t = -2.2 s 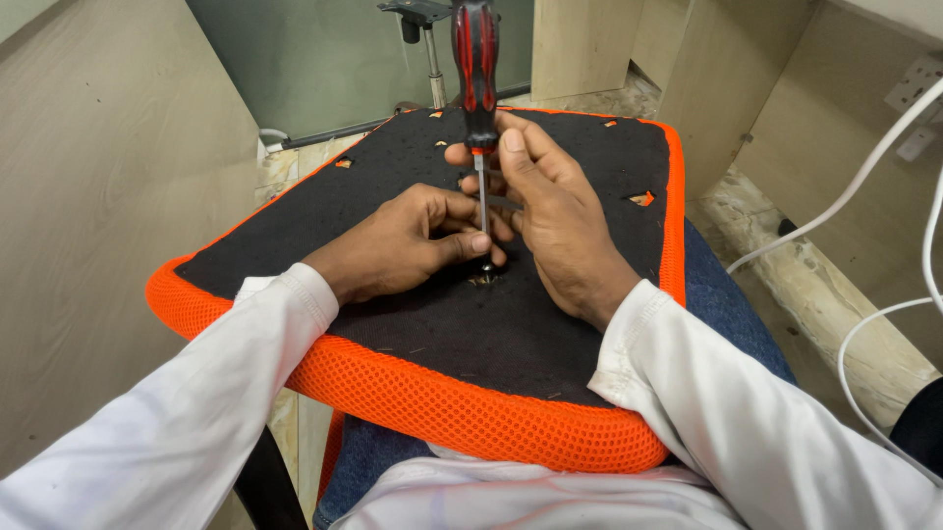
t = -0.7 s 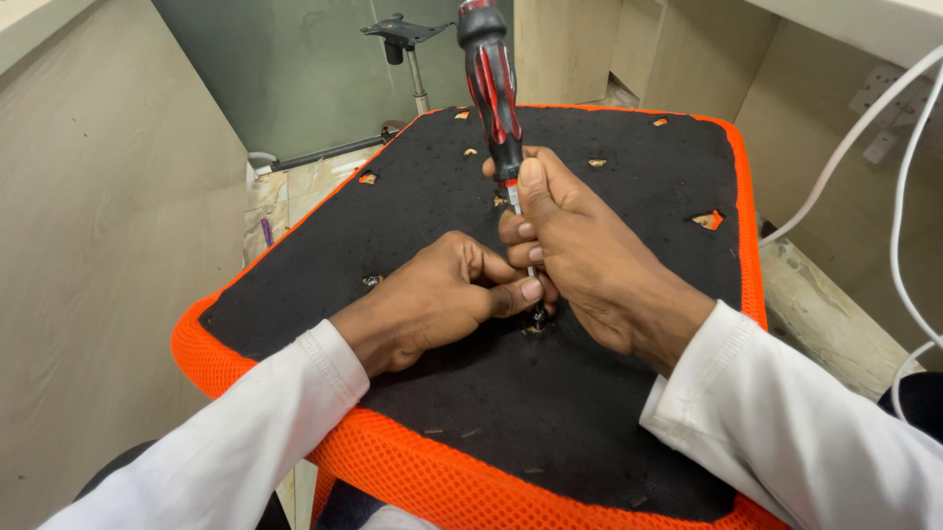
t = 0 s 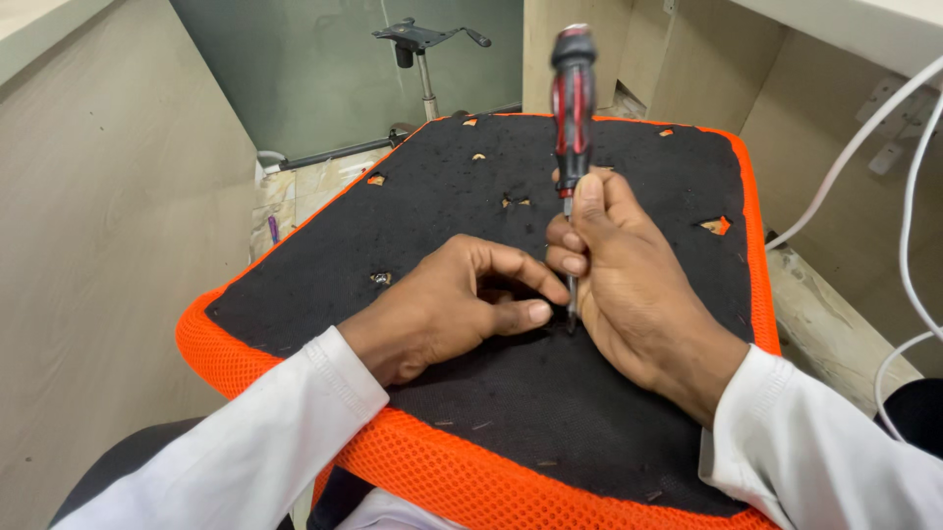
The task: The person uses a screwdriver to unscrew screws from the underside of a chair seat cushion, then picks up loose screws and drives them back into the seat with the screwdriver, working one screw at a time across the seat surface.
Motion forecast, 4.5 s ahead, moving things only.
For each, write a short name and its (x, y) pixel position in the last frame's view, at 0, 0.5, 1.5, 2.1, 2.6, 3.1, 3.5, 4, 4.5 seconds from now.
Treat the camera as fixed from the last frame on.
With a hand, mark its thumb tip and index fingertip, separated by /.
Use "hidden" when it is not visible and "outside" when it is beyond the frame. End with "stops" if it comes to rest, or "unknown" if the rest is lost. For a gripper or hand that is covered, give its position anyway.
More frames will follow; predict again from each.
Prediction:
red and black screwdriver: (573, 159) (608, 133) (659, 188) (635, 144) (634, 159) (631, 170) (586, 182) (638, 132) (564, 164)
left hand: (548, 317)/(561, 303) (559, 344)/(565, 299) (549, 332)/(549, 327) (556, 331)/(540, 322) (557, 328)/(552, 313) (557, 323)/(534, 317) (517, 329)/(520, 333) (553, 339)/(547, 311) (537, 335)/(542, 321)
right hand: (589, 169)/(553, 182) (597, 163)/(590, 153) (630, 184)/(609, 193) (600, 163)/(583, 139) (592, 191)/(577, 162) (583, 190)/(581, 160) (546, 212)/(545, 173) (606, 151)/(588, 136) (540, 207)/(542, 167)

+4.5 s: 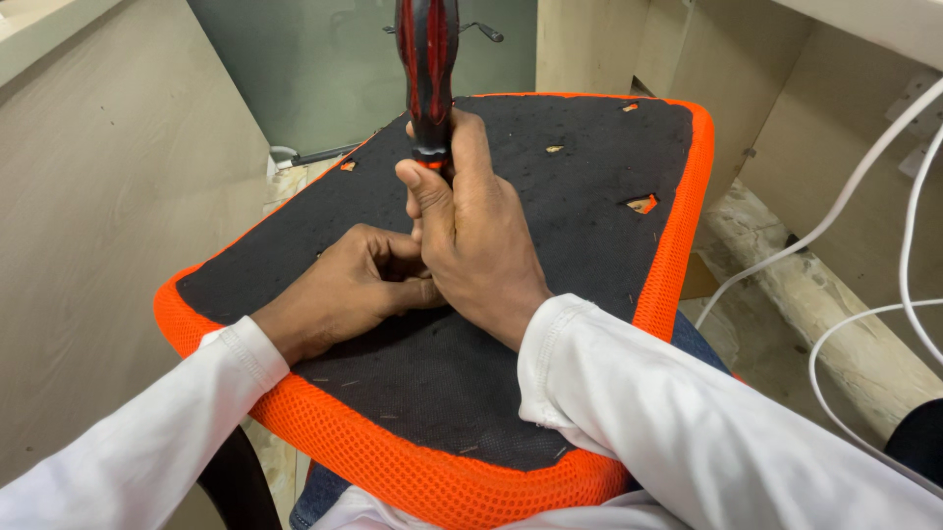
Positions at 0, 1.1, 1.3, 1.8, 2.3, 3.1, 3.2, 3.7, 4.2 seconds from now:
red and black screwdriver: (430, 125) (437, 139) (442, 140) (420, 149) (424, 134) (406, 140) (403, 142) (396, 144) (412, 145)
right hand: (400, 162)/(419, 129) (409, 181)/(433, 152) (413, 176)/(439, 161) (387, 200)/(427, 158) (411, 172)/(403, 145) (412, 170)/(411, 140) (393, 181)/(416, 145) (398, 182)/(385, 152) (403, 178)/(425, 127)

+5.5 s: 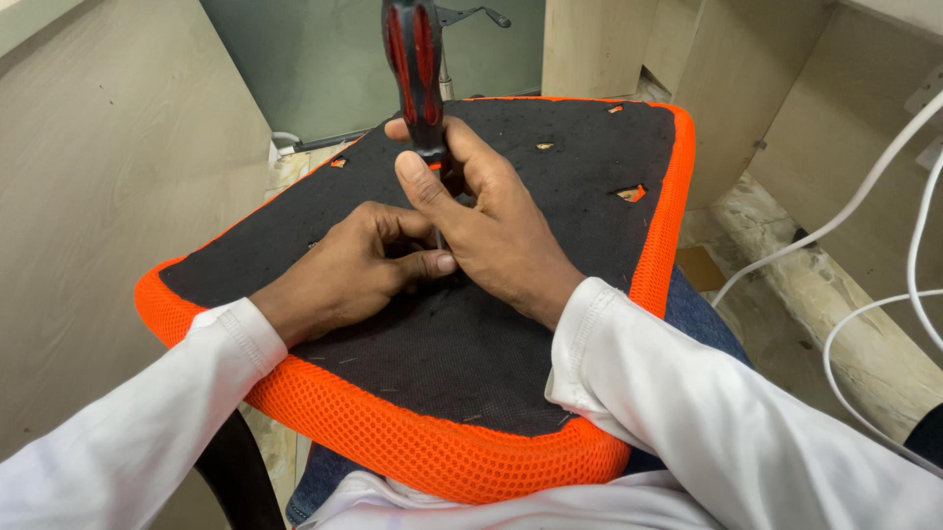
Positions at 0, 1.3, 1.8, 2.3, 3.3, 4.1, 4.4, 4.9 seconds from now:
red and black screwdriver: (427, 132) (415, 129) (421, 138) (409, 129) (413, 145) (446, 141) (424, 134) (409, 131)
left hand: (452, 265)/(461, 259) (453, 262)/(439, 268) (452, 270)/(446, 268) (445, 260)/(459, 260) (446, 270)/(448, 253) (451, 267)/(454, 260) (452, 262)/(465, 247) (450, 265)/(449, 270)
right hand: (402, 166)/(394, 134) (400, 161)/(379, 143) (391, 180)/(408, 131) (418, 155)/(411, 132) (381, 180)/(381, 129) (396, 166)/(392, 136) (439, 139)/(403, 130) (406, 169)/(403, 135)

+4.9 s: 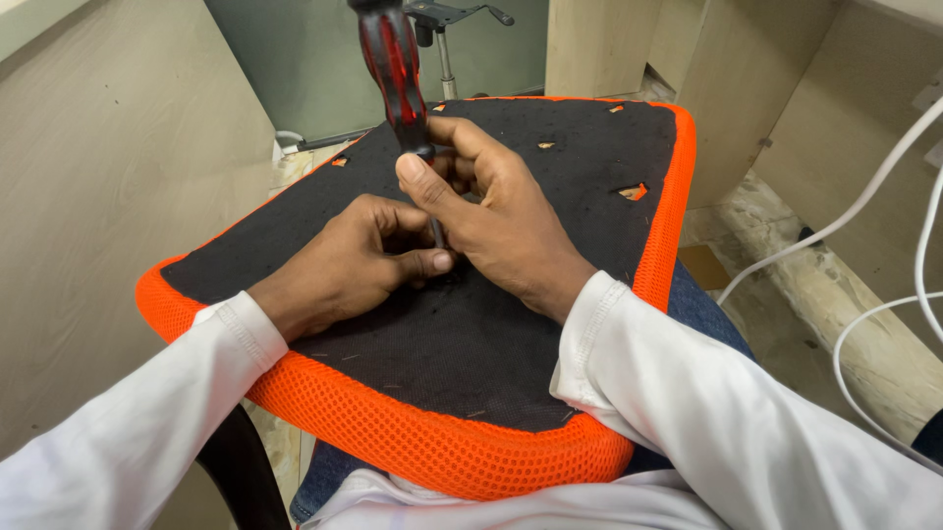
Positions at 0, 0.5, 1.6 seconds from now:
left hand: (452, 264)/(451, 269) (446, 259)/(461, 265) (460, 271)/(464, 255)
right hand: (407, 167)/(404, 133) (418, 164)/(405, 129) (410, 155)/(423, 134)

